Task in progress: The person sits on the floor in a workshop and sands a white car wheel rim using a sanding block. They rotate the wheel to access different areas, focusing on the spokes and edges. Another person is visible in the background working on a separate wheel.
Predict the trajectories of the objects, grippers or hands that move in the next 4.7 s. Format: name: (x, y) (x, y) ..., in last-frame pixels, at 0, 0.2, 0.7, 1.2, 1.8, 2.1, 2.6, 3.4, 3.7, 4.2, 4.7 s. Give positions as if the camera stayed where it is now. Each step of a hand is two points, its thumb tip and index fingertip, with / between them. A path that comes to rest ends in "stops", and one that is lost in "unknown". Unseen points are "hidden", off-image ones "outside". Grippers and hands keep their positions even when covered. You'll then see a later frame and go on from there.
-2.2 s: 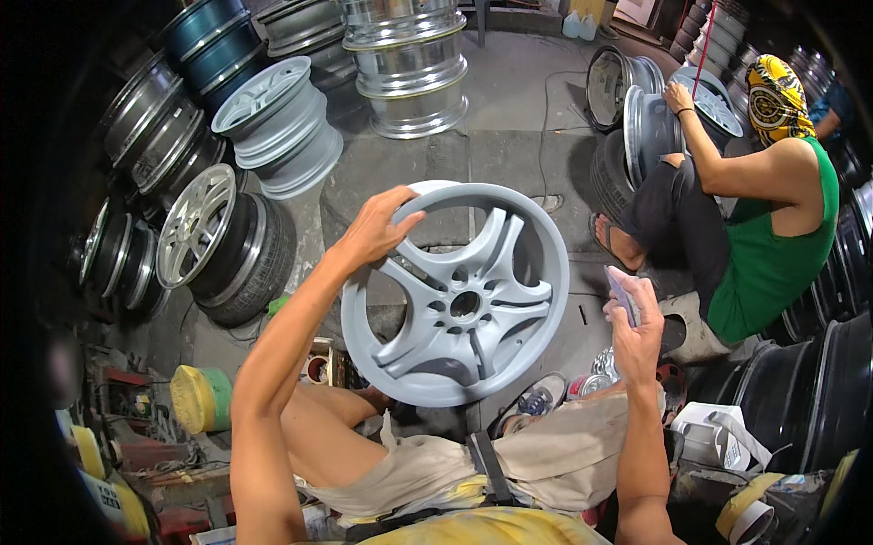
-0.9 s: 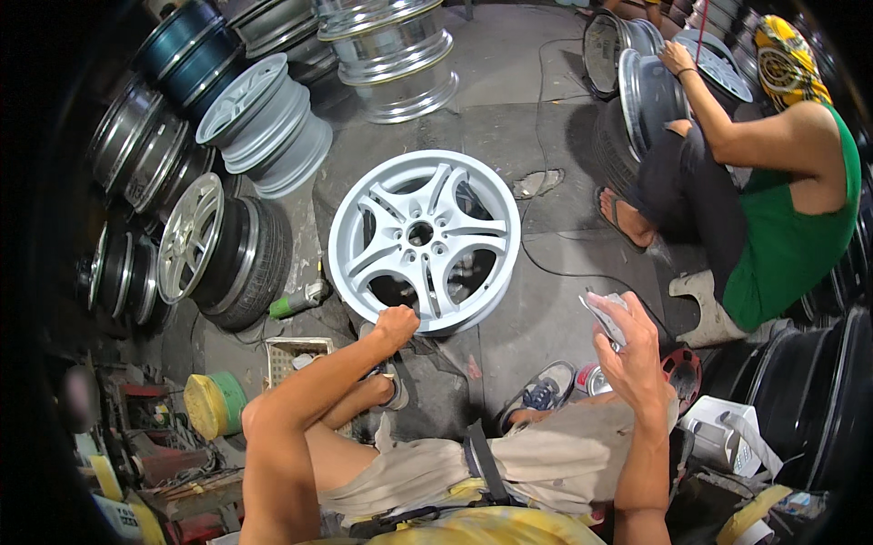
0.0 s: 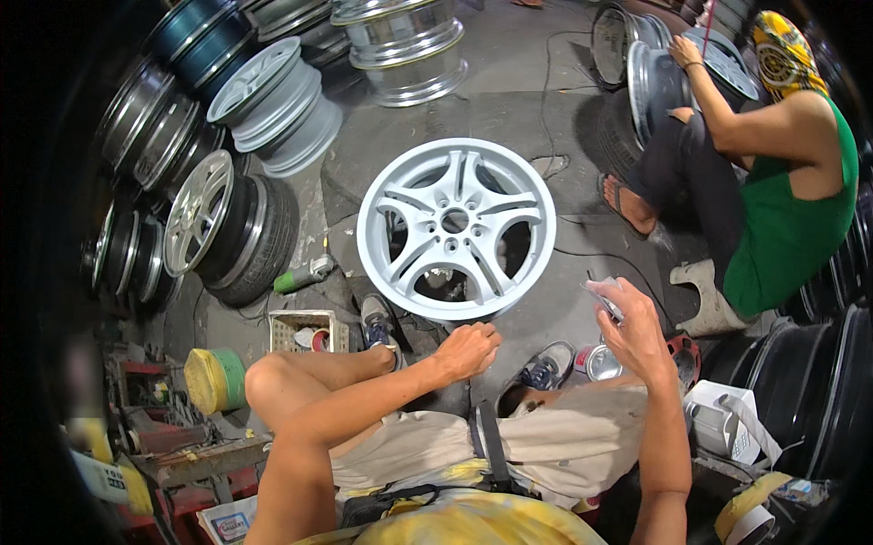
white car wheel rim: (457, 229) (457, 229) (453, 228) (409, 232) (445, 207) (445, 204) (437, 199) (438, 207) (442, 199) (443, 198) (427, 196)
large purple sandpaper piece: (606, 300) (551, 292) (525, 274) (439, 320) (670, 326) hidden hidden (563, 319) (518, 304) (470, 281) (536, 351)
left hand: (493, 350)/(491, 341) (465, 343)/(455, 347) (445, 302)/(454, 311) (370, 198)/(353, 217) (434, 125)/(419, 110) (437, 119)/(435, 107) (416, 113)/(412, 100) (400, 118)/(395, 112) (411, 103)/(404, 100) (427, 87)/(412, 87) (399, 92)/(397, 86)
right hand: (604, 309)/(596, 285) (549, 301)/(540, 284) (525, 295)/(518, 287) (406, 334)/(417, 314) (665, 323)/(666, 316) (626, 371)/(627, 357) (609, 379)/(611, 368) (558, 320)/(558, 307) (508, 313)/(510, 291) (493, 302)/(495, 276) (550, 365)/(558, 350)

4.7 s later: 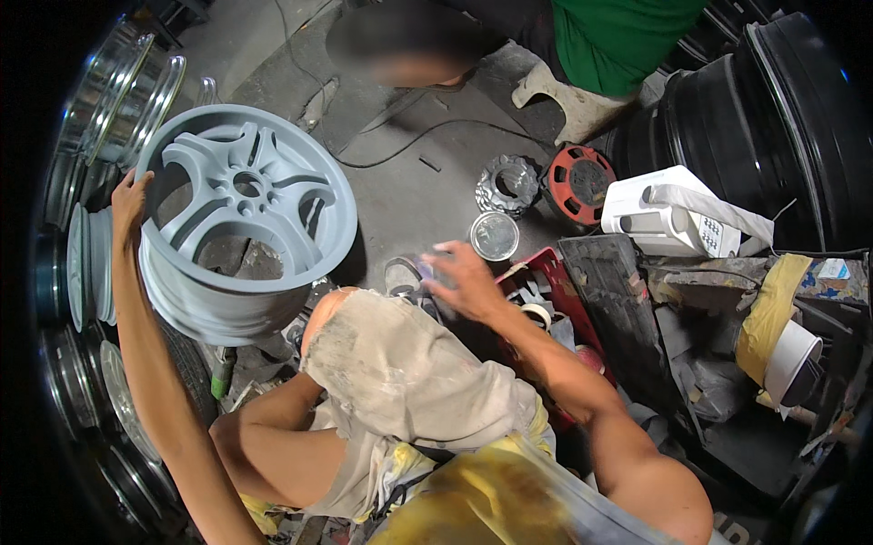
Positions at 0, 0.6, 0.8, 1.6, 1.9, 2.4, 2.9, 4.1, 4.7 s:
white car wheel rim: (245, 215) (240, 227) (247, 220) (244, 223) (245, 221) (245, 222) (243, 223) (244, 228) (209, 242)
dark gray sandpaper piece: hidden (543, 323) (543, 323) (543, 323) (541, 312) (539, 305) hidden (536, 310) (302, 224)
yellow masking tape roll: hidden (544, 359) (544, 359) (537, 350) (535, 343) (545, 342) (545, 342) (545, 342) hidden
left hand: (146, 173)/(145, 167) (138, 203)/(138, 200) (142, 195)/(139, 191) (139, 197)/(137, 192) (141, 192)/(138, 190) (140, 188)/(137, 186) (140, 189)/(138, 187) (146, 196)/(142, 191) (148, 217)/(142, 216)
right hand: (435, 280)/(433, 259) (567, 334)/(556, 314) (570, 340)/(561, 324) (554, 355)/(557, 343) (534, 334)/(554, 328) (538, 314)/(547, 306) (543, 302)/(547, 301) (547, 297)/(552, 291) (342, 210)/(350, 209)

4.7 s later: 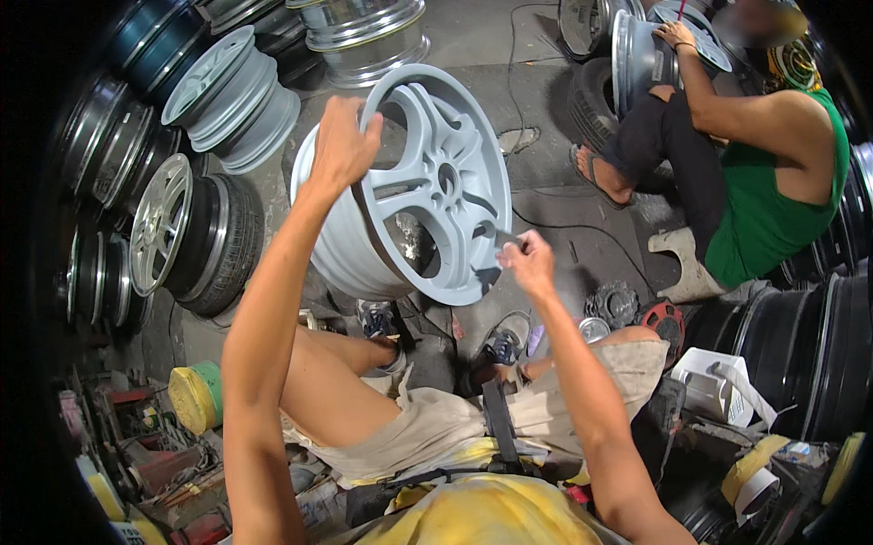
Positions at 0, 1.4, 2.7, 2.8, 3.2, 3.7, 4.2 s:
white car wheel rim: (409, 185) (399, 233) (382, 231) stops
dark gray sandpaper piece: (506, 241) (458, 291) (388, 308) (391, 301) (386, 307) (390, 304) (398, 286)
left hand: (374, 113)/(362, 105) (381, 136)/(363, 142) (401, 138)/(387, 141) stops
right hand: (506, 244)/(512, 248) (473, 288)/(471, 282) (434, 317)/(417, 297) (441, 311)/(422, 293) (435, 318)/(417, 299) (438, 315)/(420, 298) (443, 304)/(422, 285)

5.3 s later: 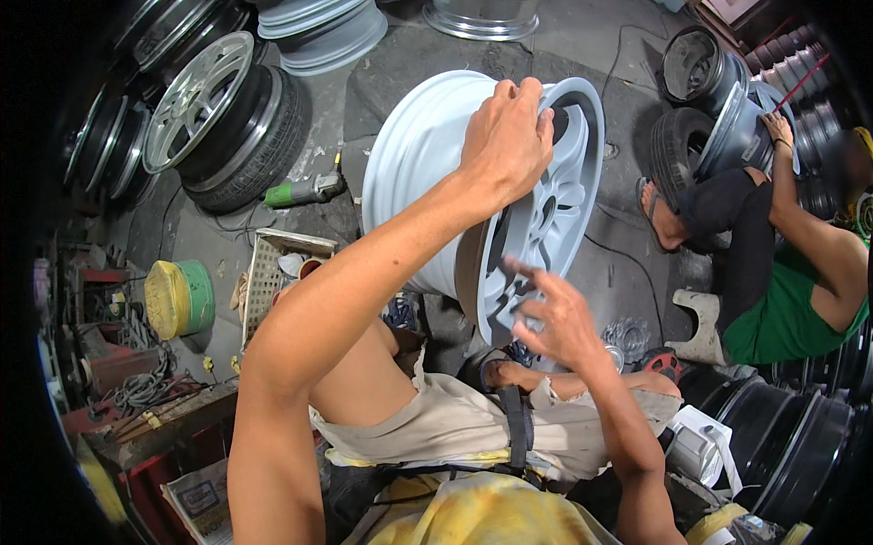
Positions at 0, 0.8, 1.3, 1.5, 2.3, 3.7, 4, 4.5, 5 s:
dark gray sandpaper piece: (518, 277) (529, 271) (523, 288) (517, 291) (519, 284) (523, 287) (528, 282) (515, 295) (519, 282)
right hand: (524, 319)/(531, 316) (513, 258)/(532, 279) (509, 271)/(528, 292) (503, 276)/(523, 301) (505, 269)/(522, 295) (506, 273)/(525, 296) (514, 267)/(530, 287) (499, 279)/(522, 298) (502, 268)/(520, 293)

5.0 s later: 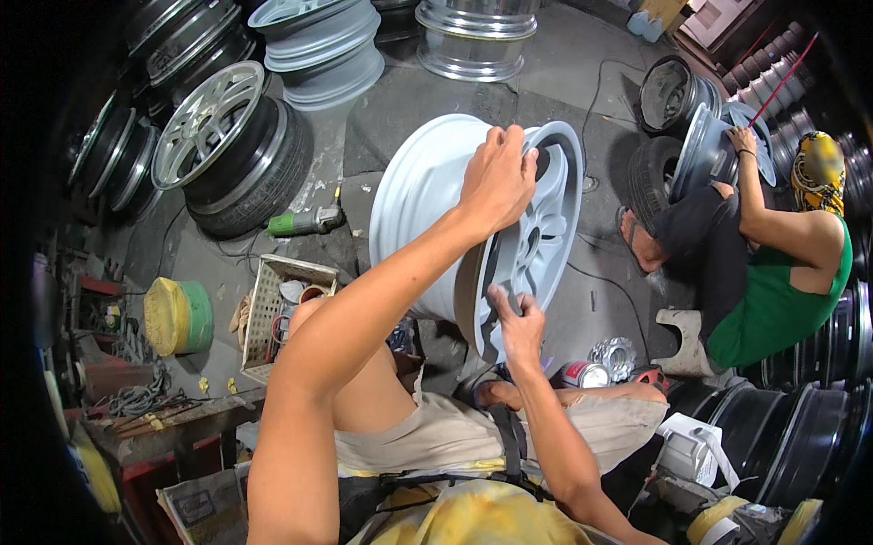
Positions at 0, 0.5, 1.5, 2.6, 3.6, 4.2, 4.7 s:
white car wheel rim: (477, 233) (478, 235) (485, 231) (482, 233) (509, 233) stops
dark gray sandpaper piece: (507, 302) (517, 256) (527, 340) (484, 295) hidden hidden hidden
left hand: (534, 153)/(517, 151) (529, 145)/(513, 148) (498, 165)/(493, 147) (517, 148)/(498, 145) (508, 145)/(501, 130) (509, 140)/(499, 130) (509, 117)/(494, 109)
right hand: (491, 290)/(509, 313) (501, 252)/(528, 267) (519, 335)/(532, 343) (501, 344)/(507, 337) (553, 373)/(559, 371) (544, 372)/(550, 368) (529, 366)/(543, 353)

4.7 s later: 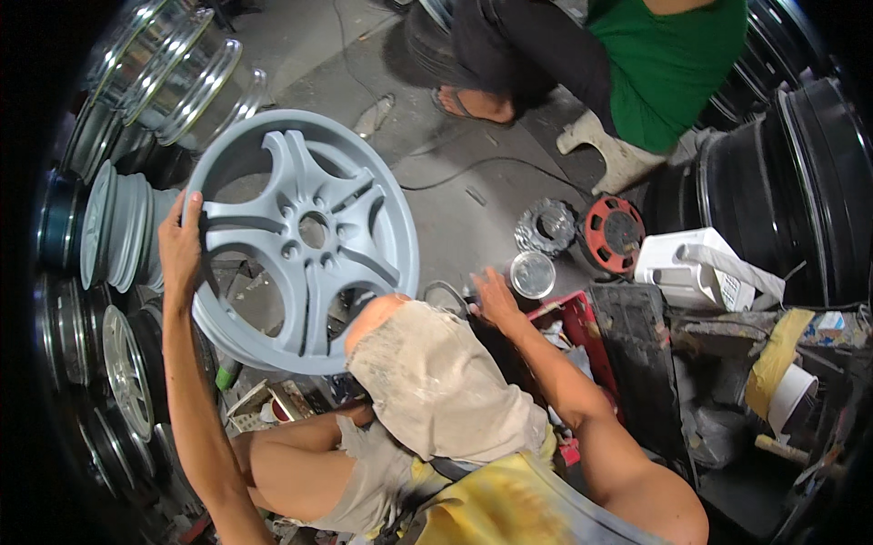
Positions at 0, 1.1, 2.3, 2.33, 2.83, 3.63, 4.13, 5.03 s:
white car wheel rim: (301, 243) (307, 238) (309, 237) (307, 237) (307, 239) (316, 231) (308, 236) (301, 244)
small purple sandpaper piece: hidden hidden hidden hidden hidden hidden (566, 328) (592, 291)
left hand: (196, 194)/(198, 190) (212, 173)/(213, 168) (211, 171)/(212, 164) (211, 173)/(211, 165) (210, 175)/(209, 168) (214, 171)/(213, 162) (211, 172)/(211, 164) (215, 180)/(215, 170)
right hand: (474, 305)/(476, 282) (563, 349)/(566, 343) (558, 331)/(561, 326) (555, 330)/(560, 324) (538, 349)/(548, 341) (536, 325)/(544, 324) (558, 331)/(560, 333) (579, 285)/(582, 282)

